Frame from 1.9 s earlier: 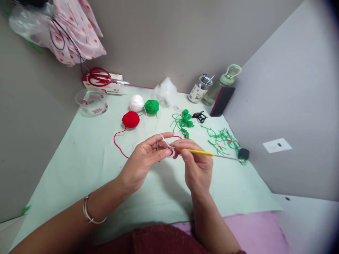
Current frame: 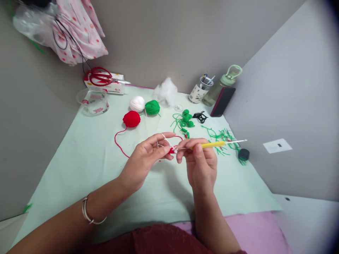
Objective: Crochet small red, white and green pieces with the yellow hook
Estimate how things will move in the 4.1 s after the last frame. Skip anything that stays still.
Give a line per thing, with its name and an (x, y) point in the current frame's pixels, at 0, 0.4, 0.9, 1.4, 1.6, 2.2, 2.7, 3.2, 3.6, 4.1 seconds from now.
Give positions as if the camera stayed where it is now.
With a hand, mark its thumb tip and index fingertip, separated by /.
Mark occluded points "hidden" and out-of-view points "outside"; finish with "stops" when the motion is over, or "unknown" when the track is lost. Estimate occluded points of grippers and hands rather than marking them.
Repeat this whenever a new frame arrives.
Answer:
yellow crochet hook: (210, 145) (203, 172) (208, 152) (210, 146) (204, 149) (182, 177) (202, 157) (205, 148) (209, 152) (204, 171)
left hand: (171, 144)/(175, 136) (176, 149)/(174, 135) (174, 147)/(175, 133) (171, 145)/(173, 134) (177, 148)/(176, 135) (174, 147)/(173, 133) (176, 148)/(175, 134) (176, 148)/(177, 136) (173, 146)/(174, 135) (171, 150)/(175, 144)
right hand: (196, 144)/(187, 148) (179, 157)/(170, 155) (191, 147)/(184, 147) (191, 145)/(185, 145) (187, 145)/(181, 145) (176, 154)/(167, 150) (180, 150)/(174, 147) (188, 144)/(180, 145) (191, 149)/(181, 148) (182, 159)/(175, 155)

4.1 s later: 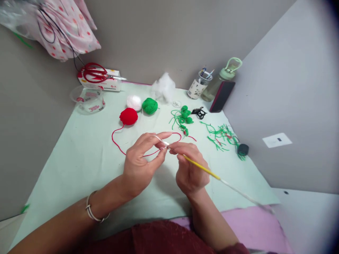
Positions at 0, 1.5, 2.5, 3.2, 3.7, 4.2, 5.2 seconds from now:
yellow crochet hook: (201, 167) (188, 164) (200, 158) (208, 154) (208, 145) (206, 141) (197, 146)
left hand: (168, 147)/(171, 141) (173, 144)/(171, 131) (172, 142)/(167, 128) (172, 145)/(166, 125) (169, 141)/(170, 130) (173, 147)/(173, 130) (172, 147)/(166, 127)
right hand: (179, 156)/(171, 152) (173, 149)/(167, 143) (180, 148)/(173, 145) (188, 148)/(180, 146) (190, 143)/(181, 142) (192, 140)/(183, 142) (179, 143)/(173, 143)

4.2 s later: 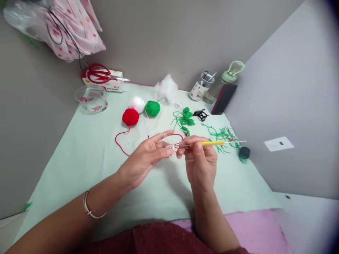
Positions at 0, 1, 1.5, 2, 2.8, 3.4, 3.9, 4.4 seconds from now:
yellow crochet hook: (209, 143) (200, 149) outside (286, 185) (216, 162) (216, 155) (210, 154) (207, 156)
red and white crochet piece: (171, 150) (172, 149) hidden hidden (218, 195) (216, 185) (211, 182) (209, 185)
green yarn ball: (153, 109) (153, 109) (153, 109) (153, 109) (164, 95) (160, 90) (148, 92) (150, 93)
left hand: (177, 149)/(176, 132) (175, 149)/(169, 129) unknown
right hand: (196, 142)/(186, 144) (182, 145)/(176, 144) (275, 209)/(219, 186) (250, 186)/(214, 186) (220, 172)/(209, 183) (216, 163)/(208, 173) (211, 162)/(203, 172) (209, 164)/(200, 174)

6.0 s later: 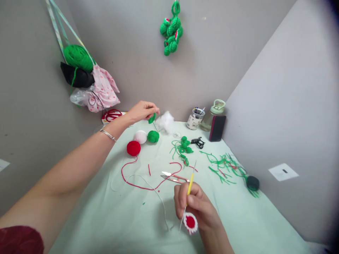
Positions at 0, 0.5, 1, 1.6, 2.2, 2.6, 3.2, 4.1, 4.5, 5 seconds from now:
yellow crochet hook: (190, 187) (188, 188) (189, 185) (177, 178) (169, 176) (165, 181) (183, 181) (187, 189) (174, 213) (188, 184)
red and white crochet piece: (190, 222) (189, 225) (190, 221) (173, 200) (163, 197) (157, 209) (163, 193) (159, 188) stops
small coil of green yarn: (152, 118) (155, 170) (158, 171) (153, 176) (149, 170) stops
left hand: (158, 110)/(158, 116) (149, 151)/(147, 154) (157, 168)/(155, 170) (161, 168)/(159, 173) (153, 171)/(146, 175) (140, 158)/(146, 179) (160, 174)/(161, 167) (162, 182)/(166, 168) (164, 183)/(164, 166) (160, 181)/(164, 170)
right hand: (187, 199)/(182, 209) (186, 200)/(182, 212) (187, 196)/(183, 207) (170, 182)/(164, 182) (159, 181)/(161, 187) (154, 188)/(155, 193) (171, 182)/(167, 182) (173, 183)/(169, 181) (166, 189)/(159, 184) (178, 181)/(173, 182)

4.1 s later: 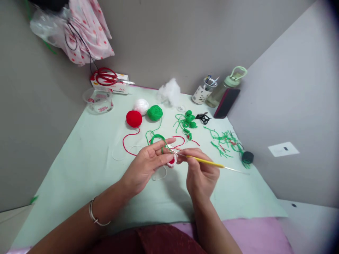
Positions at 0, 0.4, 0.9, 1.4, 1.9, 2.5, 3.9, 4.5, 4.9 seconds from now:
yellow crochet hook: (207, 162) (188, 184) (206, 157) (211, 159) (202, 175) (205, 159) (214, 171) (209, 162) (208, 163)
left hand: (177, 154)/(177, 140) (177, 155)/(174, 138) (174, 153)/(175, 142) (174, 154)/(176, 142) (177, 156)/(178, 146) (178, 160)/(175, 141) (171, 155)/(174, 143) (179, 161)/(174, 141) (174, 157)/(171, 142)
right hand: (188, 156)/(184, 153) (177, 161)/(173, 156) (194, 154)/(187, 155) (194, 154)/(187, 156) (183, 160)/(178, 155) (187, 155)/(181, 153) (191, 163)/(182, 163) (191, 157)/(183, 158) (190, 157)/(183, 157)

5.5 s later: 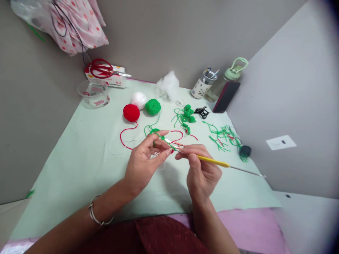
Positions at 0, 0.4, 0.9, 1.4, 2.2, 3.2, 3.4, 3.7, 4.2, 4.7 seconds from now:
yellow crochet hook: (211, 161) (208, 151) (211, 157) (201, 154) (190, 153) (194, 152) (202, 153) (192, 152) (190, 152) (191, 150)
red and white crochet piece: (171, 152) (173, 156) (172, 152) (172, 152) (173, 158) (175, 160) (189, 162) (176, 163) (176, 163) (176, 159)
left hand: (174, 149)/(169, 134) (173, 149)/(177, 139) (175, 150)/(170, 135) (178, 156)/(170, 135) (177, 162)/(176, 133) (169, 147)/(173, 139) (159, 143)/(165, 143) (173, 149)/(180, 138) (168, 152)/(169, 138) (168, 149)/(170, 137)
right hand: (192, 153)/(182, 154) (195, 149)/(187, 150) (193, 151)/(186, 152) (184, 151)/(177, 151) (175, 155)/(179, 153) (177, 157)/(181, 156) (187, 157)/(191, 157) (175, 157)/(180, 158) (177, 158)/(180, 160) (177, 153)/(179, 154)

